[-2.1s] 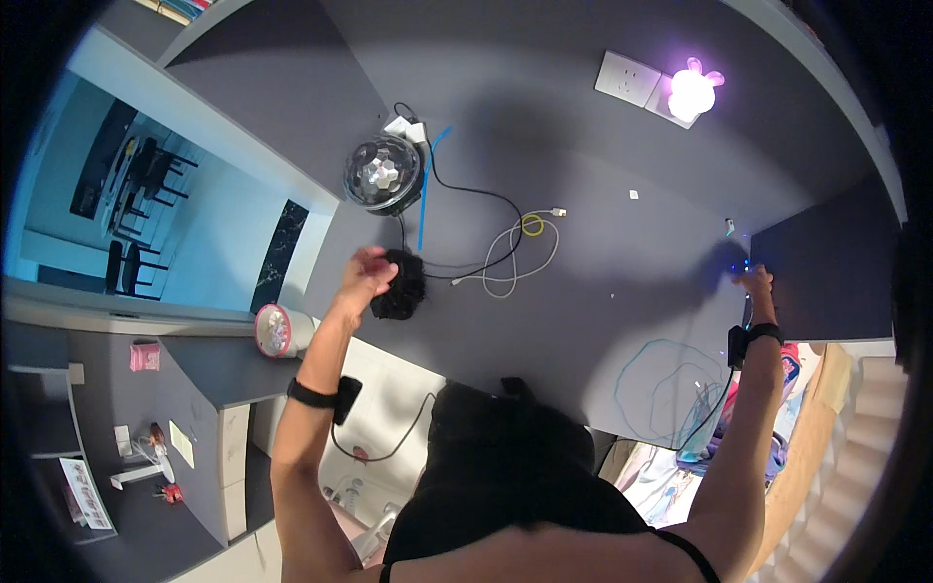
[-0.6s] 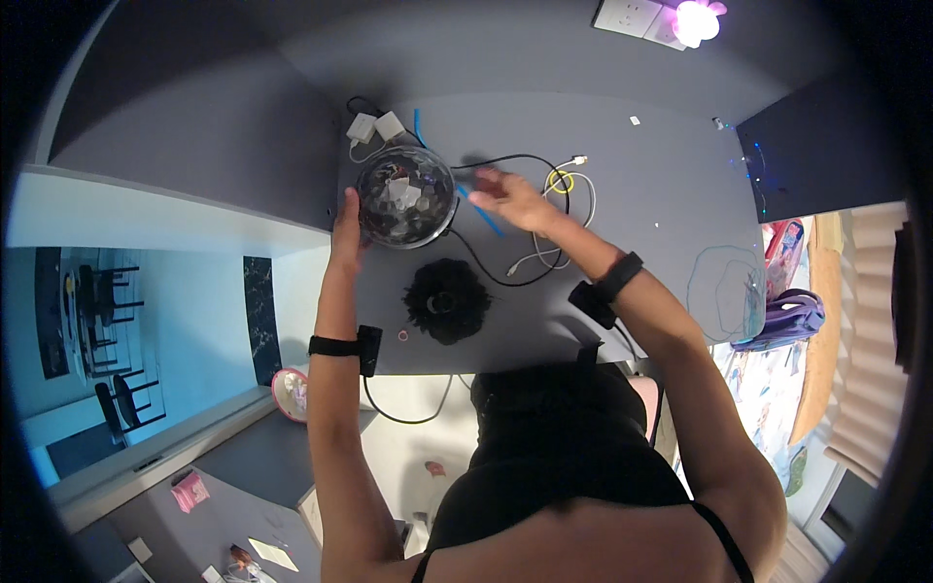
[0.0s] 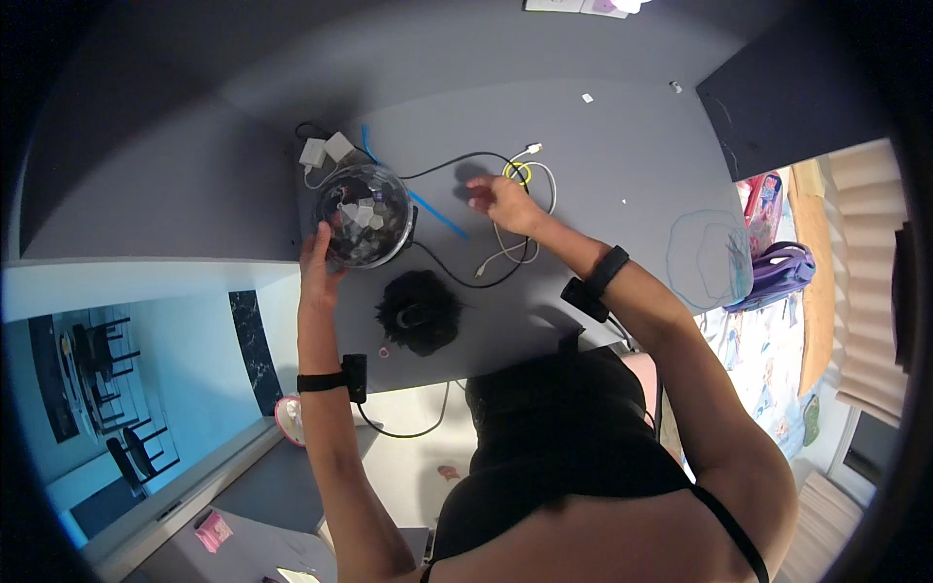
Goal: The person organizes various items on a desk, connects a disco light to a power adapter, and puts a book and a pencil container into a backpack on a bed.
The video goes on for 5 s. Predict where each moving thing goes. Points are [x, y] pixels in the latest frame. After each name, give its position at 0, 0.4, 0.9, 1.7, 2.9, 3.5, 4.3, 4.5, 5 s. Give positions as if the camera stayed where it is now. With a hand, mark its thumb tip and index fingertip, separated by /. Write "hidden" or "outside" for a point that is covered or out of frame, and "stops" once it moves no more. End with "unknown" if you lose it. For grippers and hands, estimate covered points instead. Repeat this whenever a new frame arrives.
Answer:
large white power adapter: [313, 152] [313, 152] [313, 152] [320, 150] [281, 136] [403, 121] [489, 137] [498, 140] [507, 130]
long white USB cable: [528, 211] [528, 211] [518, 215] [525, 221] [560, 236] [572, 276] [613, 274] [605, 274] [608, 268]
short white USB cable: [313, 179] [313, 179] [313, 179] hidden [338, 93] [458, 123] [671, 230] stops
left hand: [323, 226]/[323, 228] [328, 243]/[330, 245] [333, 248]/[329, 250] [333, 164]/[322, 151] [273, 139]/[290, 130] [415, 118]/[416, 120] [494, 133]/[496, 139] [509, 138]/[500, 144] [516, 132]/[515, 127]
right hand: [469, 203]/[468, 188] [505, 154]/[520, 143] [532, 153]/[547, 142] [543, 139]/[545, 128] [600, 148]/[593, 145] [547, 213]/[545, 204] [544, 162]/[558, 164] [561, 174]/[556, 168] [560, 155]/[556, 176]

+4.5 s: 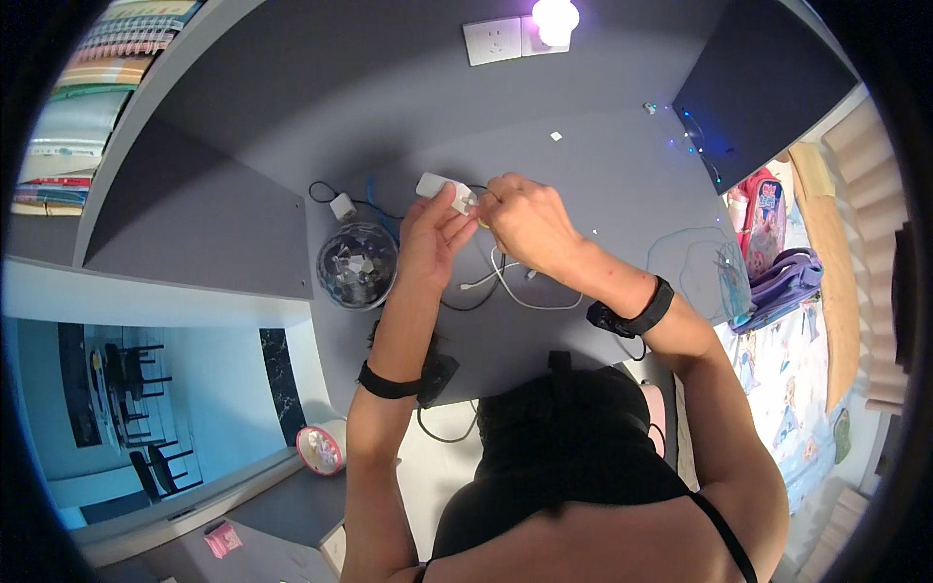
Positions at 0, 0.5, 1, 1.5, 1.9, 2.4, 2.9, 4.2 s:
large white power adapter: [445, 191] [448, 181] [465, 185] [480, 170] [486, 177] [497, 166] [514, 72] [506, 49]
long white USB cable: [528, 299] [527, 296] [541, 282] [542, 283] [547, 280] [543, 276] [536, 258] [546, 223]
left hand: [448, 188]/[449, 194] [449, 183]/[456, 178] [467, 186]/[472, 188] [481, 174]/[484, 174] [492, 180]/[493, 183] [507, 174]/[506, 177] [441, 264]/[451, 263] [429, 316]/[437, 314]
right hand: [496, 214]/[491, 209] [490, 197]/[492, 216] [503, 206]/[512, 205] [515, 211]/[527, 210] [528, 205]/[535, 204] [514, 191]/[529, 183] [510, 88]/[529, 90] [507, 56]/[510, 65]

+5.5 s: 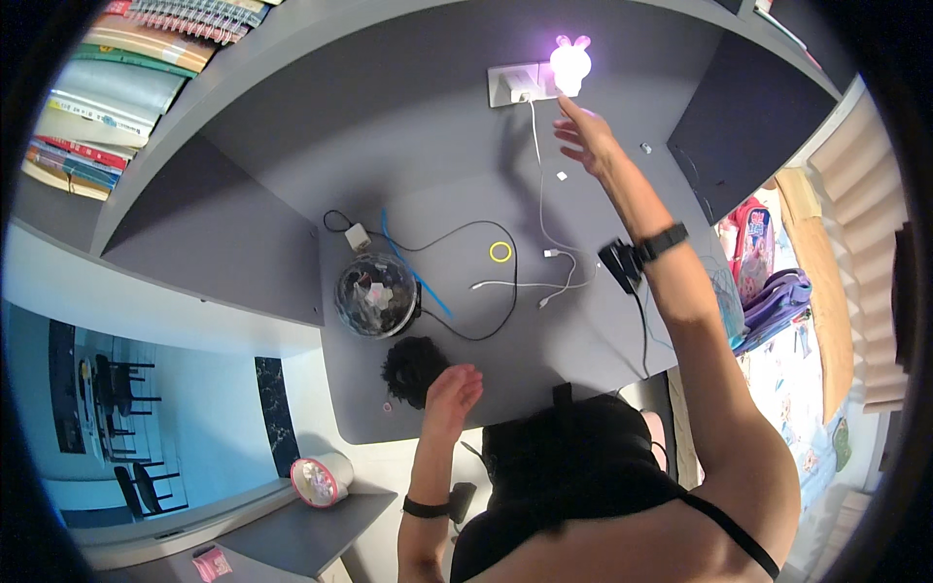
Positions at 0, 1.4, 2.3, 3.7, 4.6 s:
long white USB cable: [554, 248] [554, 248] [554, 248] [565, 259] [582, 252]
black fluffy hairpiece: [414, 370] [424, 380] [474, 372] [436, 377] [438, 373]
left hand: [461, 373]/[468, 369] [433, 398]/[412, 367] [467, 386]/[458, 361] [423, 393]/[409, 376] [376, 251]/[374, 235]
right hand: [558, 98]/[559, 116] [571, 361]/[567, 359] [582, 328]/[581, 322] [522, 92]/[537, 91] [611, 281]/[614, 267]

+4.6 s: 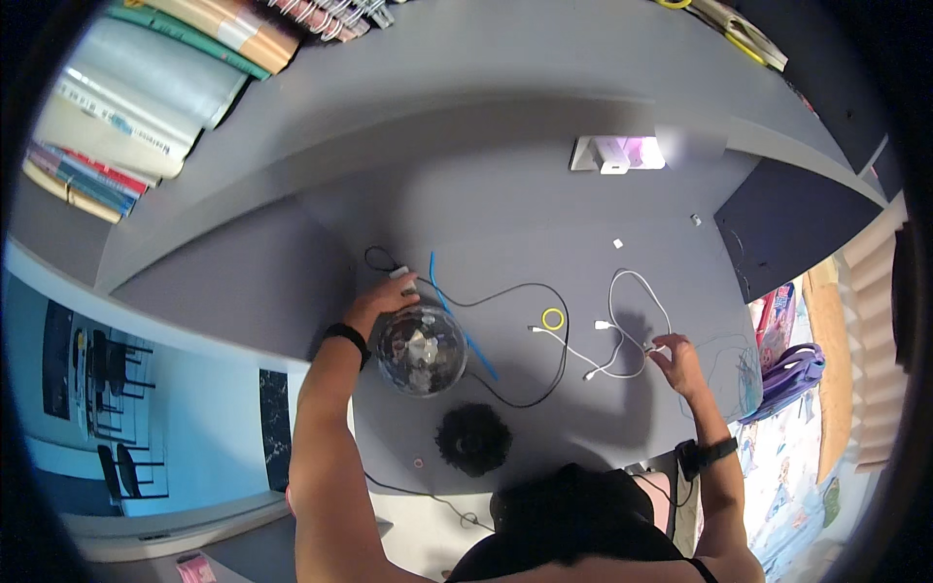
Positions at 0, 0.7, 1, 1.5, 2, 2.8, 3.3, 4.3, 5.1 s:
small white power adapter: [402, 278] [522, 413] [556, 450] [562, 490] [458, 452] [472, 454] [481, 455] [488, 457] [493, 455]
long white USB cable: [630, 324] [651, 370] stops
black USB power cable: [551, 290] [578, 292] [564, 351] [572, 350] [564, 333] [553, 283] [556, 283] [567, 277] [558, 284]
left hand: [416, 293]/[414, 274] [496, 426]/[531, 367] [569, 469]/[559, 435] [578, 503]/[565, 470] [470, 446]/[467, 433] [479, 446]/[482, 438] [487, 447]/[491, 443] [493, 450]/[498, 444] [498, 447]/[501, 440]
right hand: [654, 355]/[658, 341] [563, 420]/[558, 381] [594, 454]/[602, 442] [599, 488]/[610, 466] [661, 231]/[648, 246] [606, 172]/[593, 185] [609, 166]/[600, 180] [616, 181]/[618, 197] [610, 162]/[596, 175]

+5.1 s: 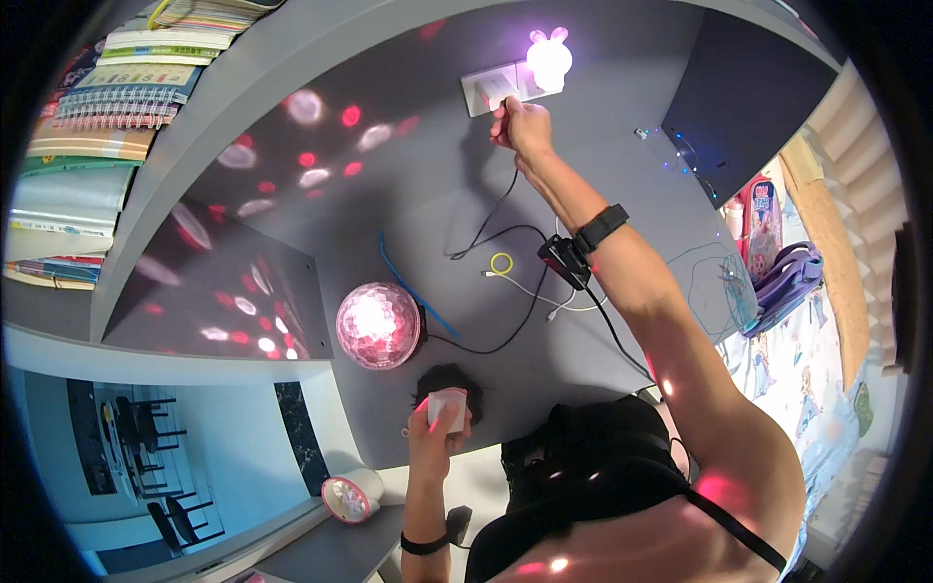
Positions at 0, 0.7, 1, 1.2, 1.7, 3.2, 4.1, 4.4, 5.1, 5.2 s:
small white power adapter: [448, 410] [484, 414] [503, 413] [538, 400] [658, 339] [653, 208] [664, 209] stops
long white USB cable: [554, 299] [554, 299] [554, 299] [554, 299] [554, 299] [554, 299] [634, 247] [642, 300] [636, 341] [643, 351]
black fluffy hairpiece: [449, 394] [449, 394] [449, 394] [449, 394] [447, 397] [564, 348] [520, 365] [506, 360] [435, 402] [435, 402]
left hand: [452, 401]/[459, 395] [490, 408]/[495, 397] [515, 420]/[510, 392] [550, 415]/[526, 375] [479, 407]/[423, 389] [573, 374]/[553, 336] [538, 387]/[500, 361] [521, 381]/[488, 351] [459, 412]/[414, 387] [478, 406]/[430, 372]
right hand: [509, 98]/[497, 115] [565, 312]/[564, 315] [554, 365]/[551, 364] [546, 391]/[535, 366] [643, 336]/[643, 320] [642, 217]/[645, 192] [613, 242]/[612, 235] [624, 301]/[622, 293] [626, 272]/[618, 267] [623, 272]/[616, 269]

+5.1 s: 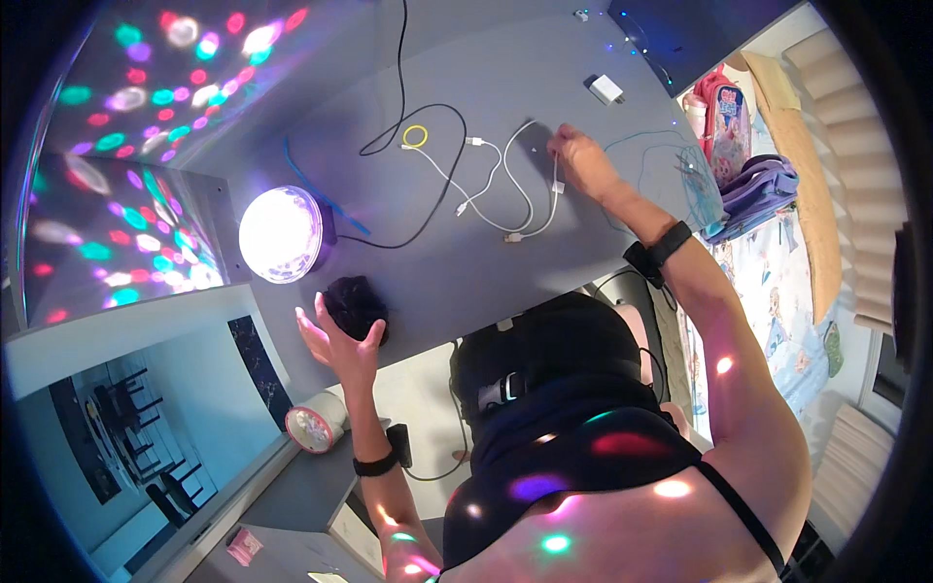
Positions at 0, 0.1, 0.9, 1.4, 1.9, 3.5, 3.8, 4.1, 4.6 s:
long white USB cable: [522, 189] [522, 188] [632, 100] [777, 89] outside hidden [467, 168] [416, 214] [459, 230]
left hand: [376, 320]/[320, 297] [389, 311]/[330, 277] [491, 215]/[489, 173] [607, 237]/[610, 231] [385, 154]/[398, 151] [551, 258]/[555, 248] [477, 215]/[495, 230] [469, 251]/[467, 230] [346, 291]/[335, 276]
right hand: [561, 154]/[552, 149] [553, 150]/[545, 147] [763, 155]/[746, 97] [815, 178]/[787, 81] [741, 138]/[727, 101] [569, 155]/[533, 203] [601, 131]/[580, 149] [461, 228]/[432, 234] [506, 177]/[487, 204]

